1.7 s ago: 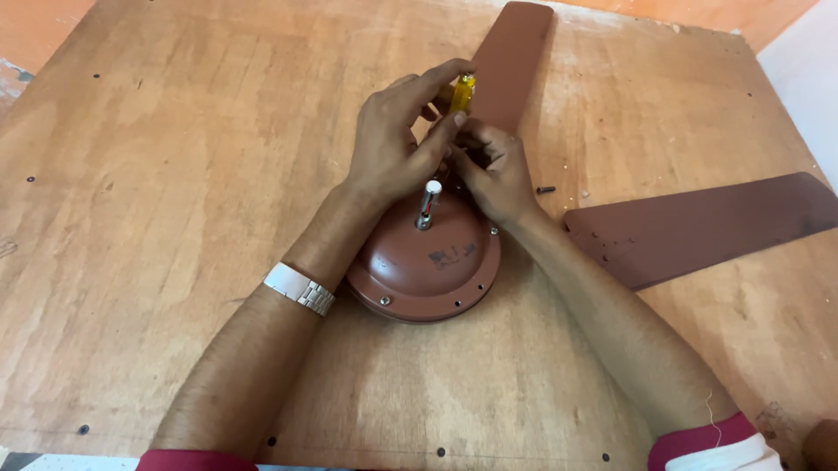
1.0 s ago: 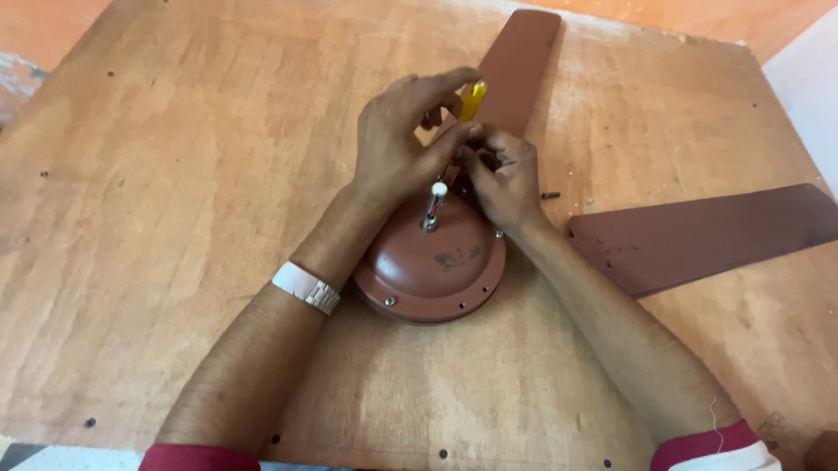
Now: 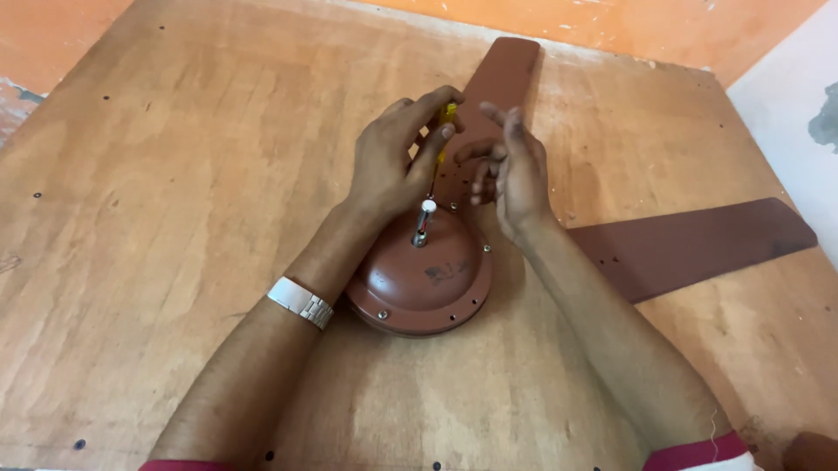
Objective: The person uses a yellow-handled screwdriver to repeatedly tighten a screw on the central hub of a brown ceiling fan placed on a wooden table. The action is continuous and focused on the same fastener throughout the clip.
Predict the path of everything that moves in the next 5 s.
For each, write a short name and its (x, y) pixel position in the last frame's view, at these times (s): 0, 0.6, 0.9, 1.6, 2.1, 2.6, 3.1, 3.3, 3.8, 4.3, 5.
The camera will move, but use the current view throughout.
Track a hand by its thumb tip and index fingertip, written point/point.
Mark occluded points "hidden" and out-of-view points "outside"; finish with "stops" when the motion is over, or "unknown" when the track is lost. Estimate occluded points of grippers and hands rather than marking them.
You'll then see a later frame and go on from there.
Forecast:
left hand: (448, 129)/(457, 100) (459, 140)/(464, 103) (459, 143)/(463, 101) (462, 140)/(465, 104) (458, 127)/(468, 88) (464, 144)/(467, 102) (449, 130)/(465, 88) (458, 139)/(463, 98) (464, 143)/(460, 100) (462, 140)/(454, 97) (448, 131)/(460, 97)
right hand: (519, 117)/(479, 113) (448, 166)/(452, 160) (451, 164)/(445, 156) (442, 167)/(437, 152) (455, 161)/(439, 170) (440, 165)/(436, 152) (451, 156)/(433, 143) (443, 165)/(443, 145) (446, 163)/(444, 154) (444, 164)/(437, 148) (440, 168)/(432, 150)

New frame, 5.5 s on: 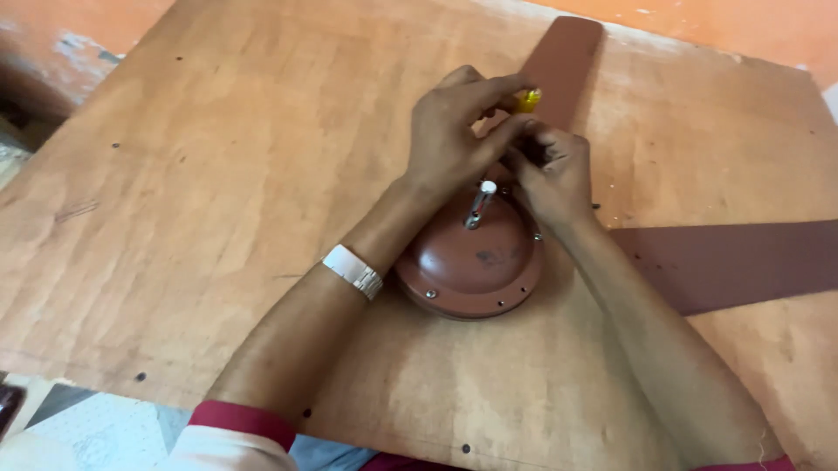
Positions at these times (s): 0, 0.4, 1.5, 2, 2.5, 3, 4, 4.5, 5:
yellow-handled screwdriver: (520, 114) (493, 117) (492, 120) (491, 112) (484, 125) (482, 124) (494, 130) stops
left hand: (527, 114)/(529, 71) (492, 104)/(514, 60) (502, 110)/(515, 69) (496, 111)/(503, 69) (490, 93)/(509, 63) (486, 97)/(510, 72) (503, 101)/(525, 75) (498, 101)/(521, 78) (497, 102)/(518, 80)
right hand: (495, 140)/(487, 131) (479, 141)/(472, 131) (480, 142)/(468, 126) (483, 145)/(473, 116) (478, 146)/(477, 139) (479, 150)/(474, 133) (523, 140)/(590, 70) (513, 140)/(587, 68) (512, 139)/(579, 66)

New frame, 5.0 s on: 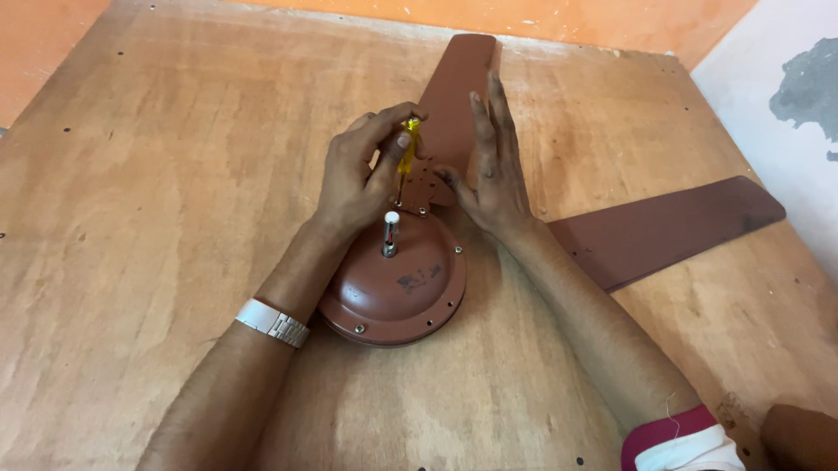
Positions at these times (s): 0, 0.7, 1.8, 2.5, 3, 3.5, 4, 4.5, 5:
left hand: (405, 134)/(420, 111) (405, 133)/(416, 109) (419, 143)/(407, 104) (407, 135)/(415, 86) (408, 136)/(421, 105) (413, 147)/(422, 110) (405, 156)/(426, 139) (411, 163)/(409, 128) (405, 156)/(422, 142)
right hand: (434, 163)/(476, 92) (438, 162)/(476, 92) (434, 173)/(434, 132) (406, 182)/(398, 179) (405, 184)/(397, 184) (402, 185)/(397, 191) (400, 188)/(388, 184) (402, 189)/(394, 183) (403, 187)/(400, 183)

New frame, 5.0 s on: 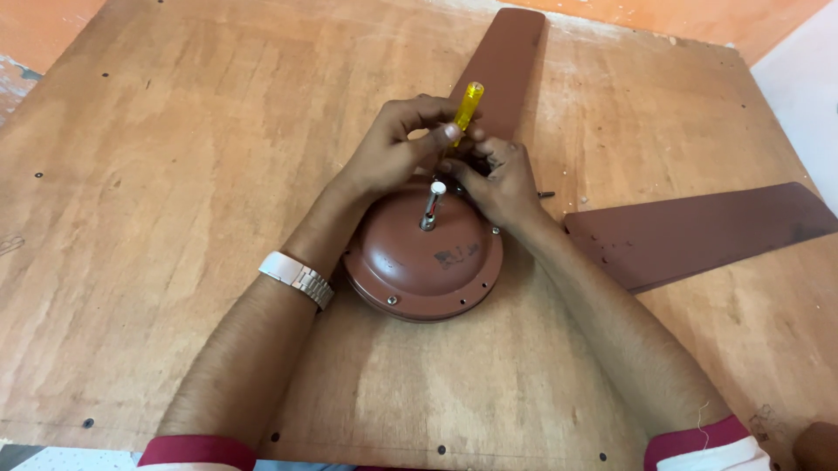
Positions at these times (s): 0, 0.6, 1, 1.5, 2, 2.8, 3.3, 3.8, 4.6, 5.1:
left hand: (453, 130)/(472, 116) (456, 134)/(472, 124) (459, 141)/(464, 113) (459, 158)/(458, 145) (458, 151)/(463, 148) (446, 135)/(461, 144) (458, 143)/(471, 149) (458, 142)/(468, 135) (458, 146)/(465, 134) (461, 145)/(443, 140)
right hand: (445, 163)/(442, 158) (442, 164)/(433, 156) (443, 166)/(439, 160) (482, 125)/(498, 94) (450, 121)/(460, 78) (443, 124)/(450, 77) (462, 113)/(479, 89) (458, 108)/(469, 85) (459, 106)/(465, 83) (446, 119)/(445, 95)

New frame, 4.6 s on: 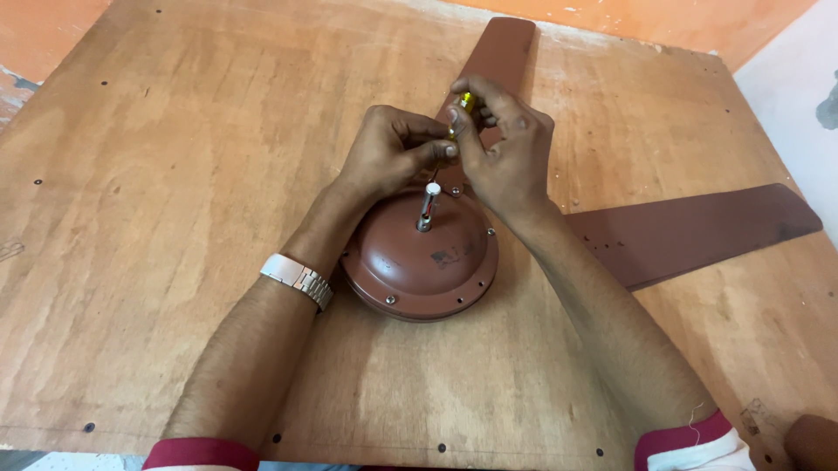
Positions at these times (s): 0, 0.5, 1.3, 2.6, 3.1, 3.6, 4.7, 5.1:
left hand: (452, 146)/(458, 134) (454, 145)/(437, 140) (448, 139)/(451, 141) (428, 142)/(456, 137) (454, 149)/(446, 138) (446, 130)/(451, 113) (451, 135)/(461, 95) (457, 146)/(457, 99)
right hand: (452, 106)/(457, 83) (439, 119)/(438, 95) (450, 129)/(451, 65) (438, 179)/(439, 125) (447, 177)/(449, 113) (444, 172)/(450, 116) (441, 171)/(449, 118) (434, 173)/(445, 117)

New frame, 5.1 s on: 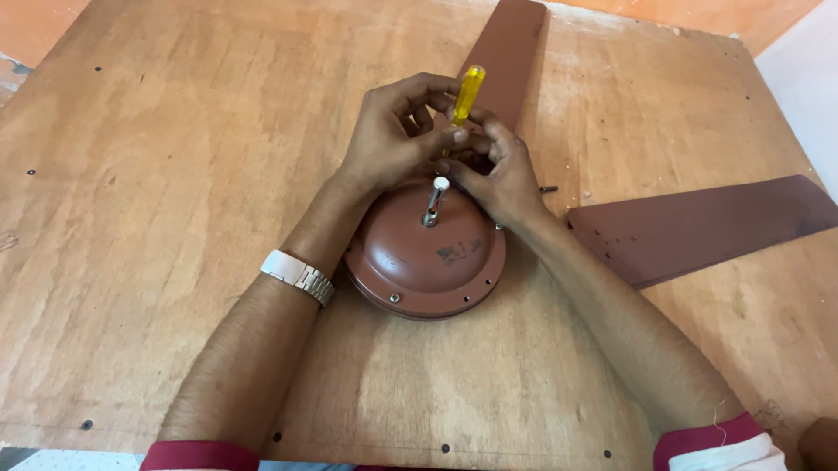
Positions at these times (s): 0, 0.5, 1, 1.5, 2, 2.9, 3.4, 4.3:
yellow-handled screwdriver: (460, 115) (458, 111) (452, 116) (442, 120) (451, 111) (461, 117) (447, 117) (447, 118)
left hand: (462, 137)/(462, 87) (458, 124)/(465, 87) (463, 142)/(456, 99) (465, 132)/(463, 118) (451, 122)/(464, 66) (453, 124)/(475, 89) (451, 114)/(449, 83) (456, 116)/(448, 60)

